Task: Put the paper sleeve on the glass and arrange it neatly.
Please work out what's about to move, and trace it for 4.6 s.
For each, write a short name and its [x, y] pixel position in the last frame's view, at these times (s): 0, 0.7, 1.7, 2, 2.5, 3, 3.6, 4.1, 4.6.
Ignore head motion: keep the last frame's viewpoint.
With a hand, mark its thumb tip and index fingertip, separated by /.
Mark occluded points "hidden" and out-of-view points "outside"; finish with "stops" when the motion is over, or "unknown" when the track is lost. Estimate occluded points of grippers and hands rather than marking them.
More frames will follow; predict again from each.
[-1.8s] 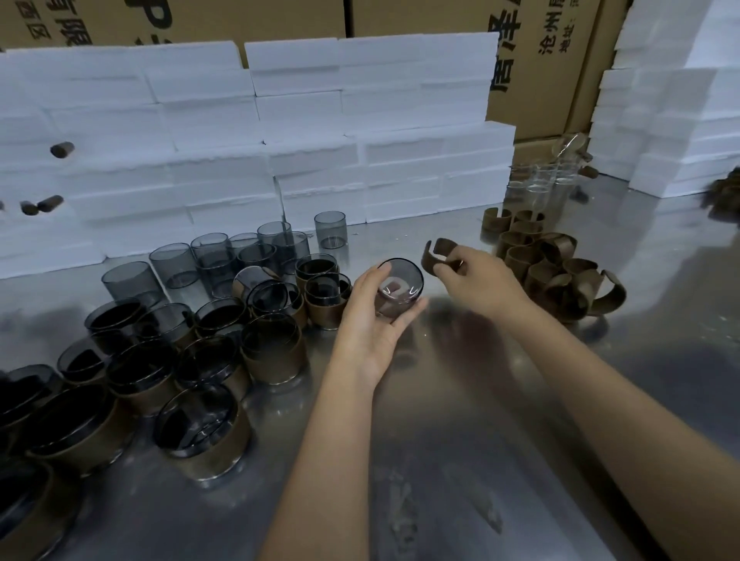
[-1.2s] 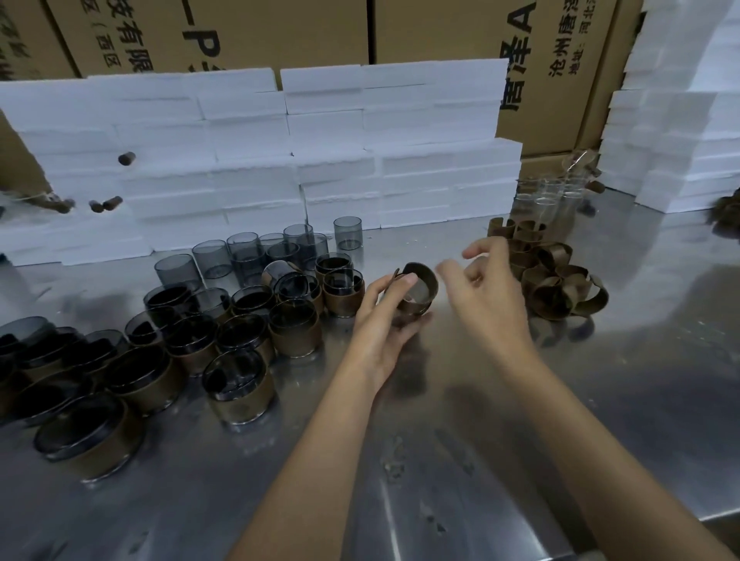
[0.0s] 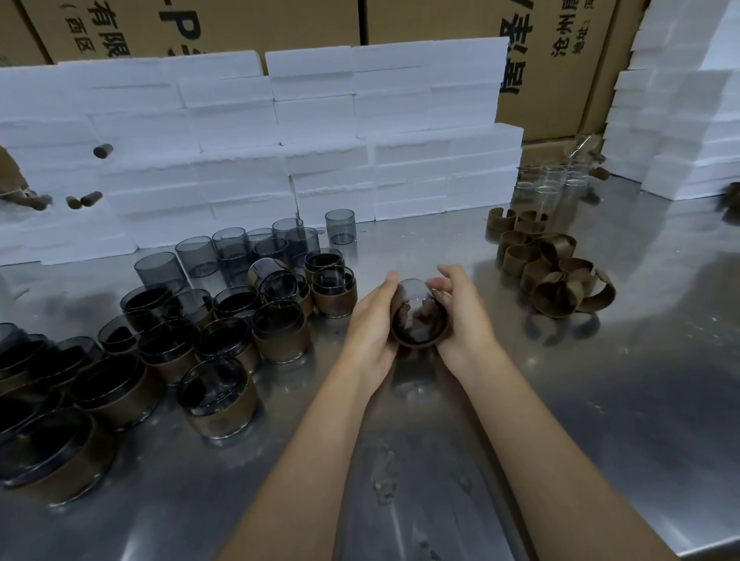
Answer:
smoky gray glass: [417, 313] [418, 334] [390, 273] [401, 293] [390, 292] stops
brown paper sleeve: [419, 320] [419, 323] [389, 275] [402, 306] [393, 301] stops
smoky gray glass: [340, 226] [340, 226] [340, 226] [340, 226] [345, 226] [349, 227] [433, 227] [425, 278] [411, 275]
left hand: [396, 277]/[416, 289] [388, 271]/[384, 314] [363, 270]/[394, 267] [381, 279]/[373, 256] [346, 218]/[347, 202] [347, 235]/[341, 232] [440, 218]/[408, 216] [400, 271]/[419, 283] [398, 262]/[408, 270]
right hand: [431, 268]/[425, 286] [415, 270]/[435, 297] [382, 284]/[398, 262] [385, 318]/[410, 286] [420, 264]/[418, 275] [430, 261]/[424, 275] [464, 238]/[437, 258] [448, 243]/[427, 262] [418, 246]/[429, 254]

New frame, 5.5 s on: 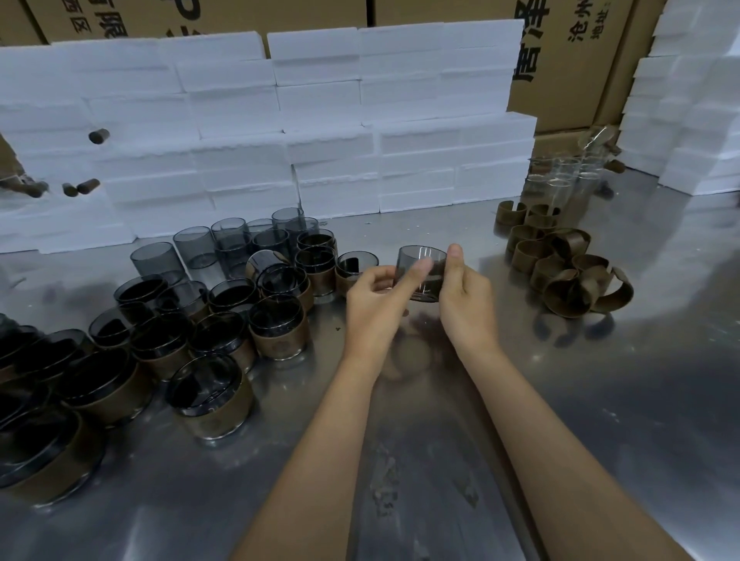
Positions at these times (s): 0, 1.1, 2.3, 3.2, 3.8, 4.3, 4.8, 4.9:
smoky gray glass: [421, 273] [416, 265] [430, 270] [417, 285] [423, 285] [429, 282] stops
brown paper sleeve: [567, 297] [567, 297] [567, 297] [594, 289] [432, 282] [427, 292] [431, 297] [433, 297]
left hand: [425, 260]/[408, 271] [392, 259]/[409, 256] [405, 257]/[420, 251] [410, 262]/[412, 263] [423, 253]/[430, 267] [429, 260]/[430, 268] [427, 269]/[431, 268] [425, 263]/[433, 268]
right hand: [453, 243]/[424, 281] [442, 243]/[417, 266] [419, 243]/[432, 246] [580, 311]/[608, 280] [449, 269]/[436, 260] [430, 245]/[409, 269] [456, 243]/[427, 270] [457, 243]/[427, 269]

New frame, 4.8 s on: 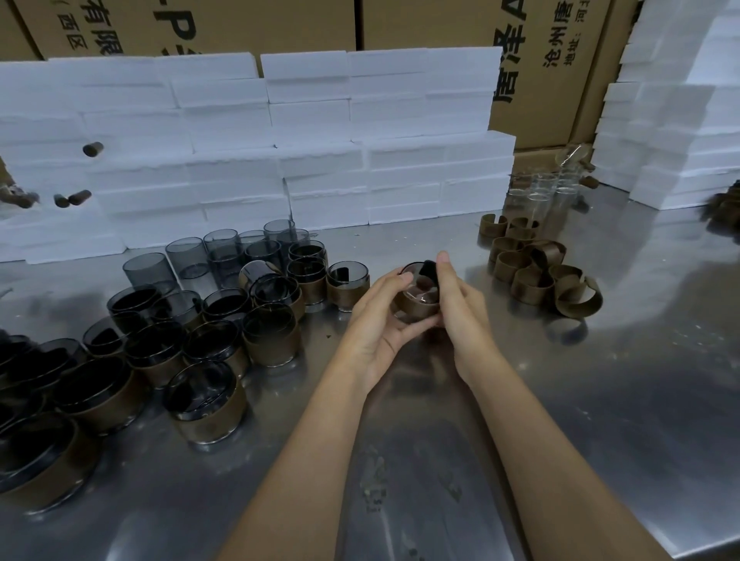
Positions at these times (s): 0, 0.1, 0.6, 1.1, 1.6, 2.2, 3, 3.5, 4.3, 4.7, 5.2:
smoky gray glass: [419, 288] [420, 289] [433, 312] [418, 331] [430, 324] [383, 286] [394, 287] [366, 294] [320, 305] stops
brown paper sleeve: [417, 305] [419, 305] [431, 320] [418, 320] [430, 311] [383, 286] [396, 295] [367, 304] [320, 318] stops
smoky gray glass: [299, 238] [299, 238] [299, 238] [299, 238] [299, 238] [299, 238] [299, 238] [299, 238] [300, 241] [322, 188] [425, 300]
left hand: [413, 279]/[418, 278] [412, 273]/[419, 278] [416, 282]/[423, 285] [395, 275]/[396, 305] [426, 269]/[425, 294] [364, 255]/[404, 267] [361, 269]/[385, 272] [360, 276]/[355, 270] [284, 249]/[290, 246] [316, 178]/[315, 185] [426, 269]/[417, 286]
right hand: [440, 254]/[414, 280] [441, 255]/[414, 279] [438, 272]/[426, 284] [413, 273]/[425, 293] [435, 265]/[447, 289] [424, 261]/[404, 274] [376, 305]/[409, 266] [372, 322]/[372, 278] [404, 276]/[400, 283] [405, 277]/[401, 284] [436, 261]/[398, 282]

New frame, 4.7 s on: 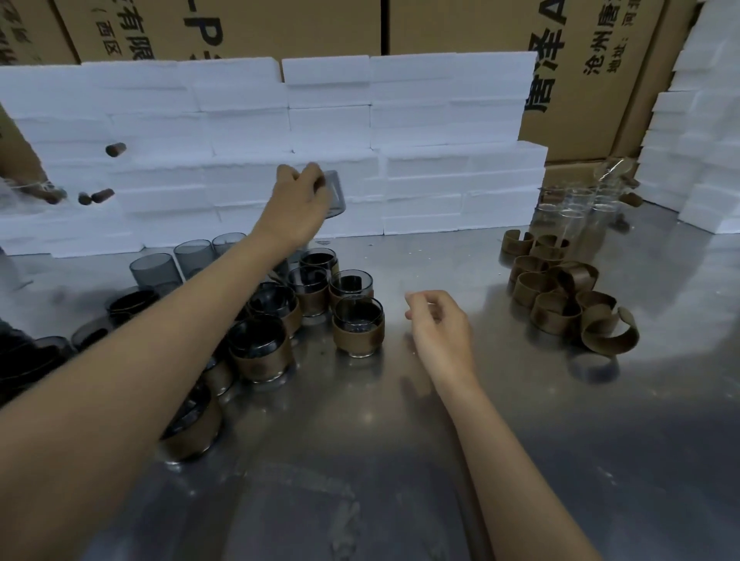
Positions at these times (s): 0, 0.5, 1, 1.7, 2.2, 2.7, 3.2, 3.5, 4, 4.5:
smoky gray glass: [326, 194] [425, 322] [397, 315] [398, 311] [402, 304] [396, 312] [399, 304] [392, 297] [412, 301] [397, 304]
left hand: [322, 184]/[321, 191] [430, 288]/[420, 305] [383, 278]/[396, 293] [377, 263]/[418, 279] [377, 268]/[386, 292] [381, 264]/[413, 282] [368, 261]/[395, 291] [369, 274]/[400, 294] [392, 266]/[406, 301] [376, 281]/[412, 298]
right hand: [409, 294]/[405, 302] [442, 279]/[399, 300] [415, 277]/[373, 311] [371, 286]/[371, 292] [439, 277]/[402, 297] [377, 278]/[364, 300] [433, 280]/[396, 303] [398, 261]/[378, 291] [449, 268]/[420, 272] [424, 261]/[384, 294]

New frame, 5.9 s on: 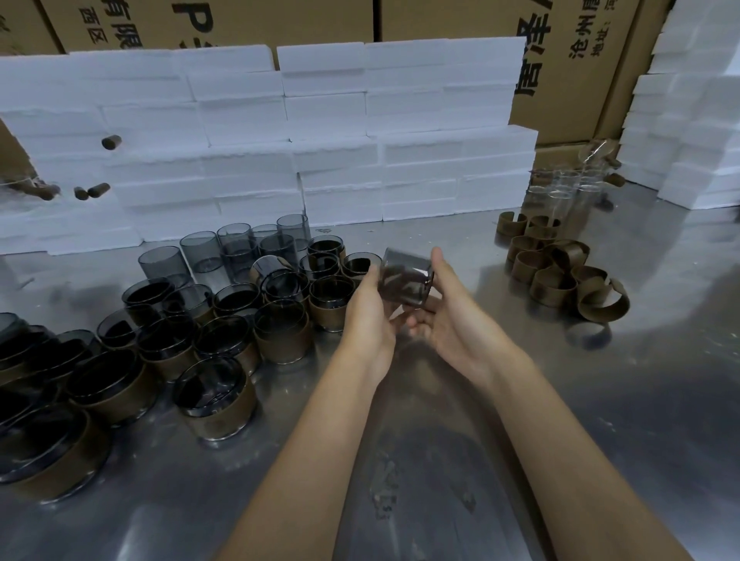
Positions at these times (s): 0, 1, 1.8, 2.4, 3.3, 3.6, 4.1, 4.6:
smoky gray glass: [406, 278] [416, 290] [426, 293] [409, 283] [414, 288] [417, 287] [417, 289] [422, 305]
brown paper sleeve: [602, 300] [618, 301] [459, 294] [412, 286] [418, 299] [420, 299] [418, 303] [424, 320]
left hand: [373, 266]/[407, 272] [420, 276]/[415, 282] [432, 267]/[430, 270] [410, 265]/[414, 266] [419, 279]/[419, 264] [420, 282]/[417, 269] [420, 283]/[413, 270] [400, 269]/[426, 281]
right hand: [430, 250]/[395, 281] [550, 276]/[561, 270] [460, 284]/[437, 285] [420, 262]/[400, 273] [447, 271]/[416, 277] [450, 274]/[421, 285] [444, 277]/[420, 286] [430, 278]/[416, 292]

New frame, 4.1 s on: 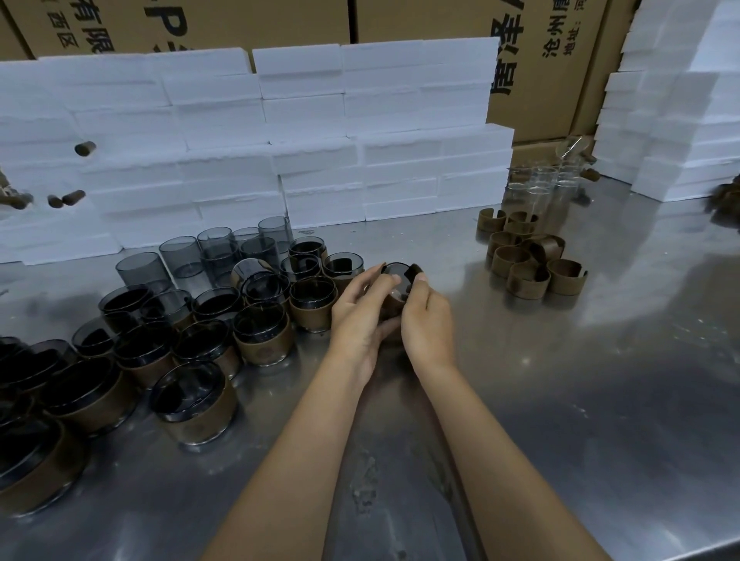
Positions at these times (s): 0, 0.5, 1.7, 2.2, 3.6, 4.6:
smoky gray glass: [397, 287] [402, 303] [414, 328] [410, 273] [366, 306] [363, 304]
brown paper sleeve: [397, 301] [402, 317] [415, 313] [412, 269] [363, 319] [364, 317]
smoky gray glass: [258, 251] [258, 251] [258, 251] [258, 251] [258, 251] [353, 222]
left hand: [399, 281]/[392, 268] [379, 267]/[406, 279] [423, 276]/[421, 300] [390, 264]/[407, 271] [317, 239]/[320, 216] [328, 202]/[345, 217]
right hand: [423, 274]/[400, 284] [409, 276]/[395, 290] [416, 256]/[428, 301] [433, 259]/[412, 263] [357, 293]/[373, 282] [420, 249]/[403, 269]

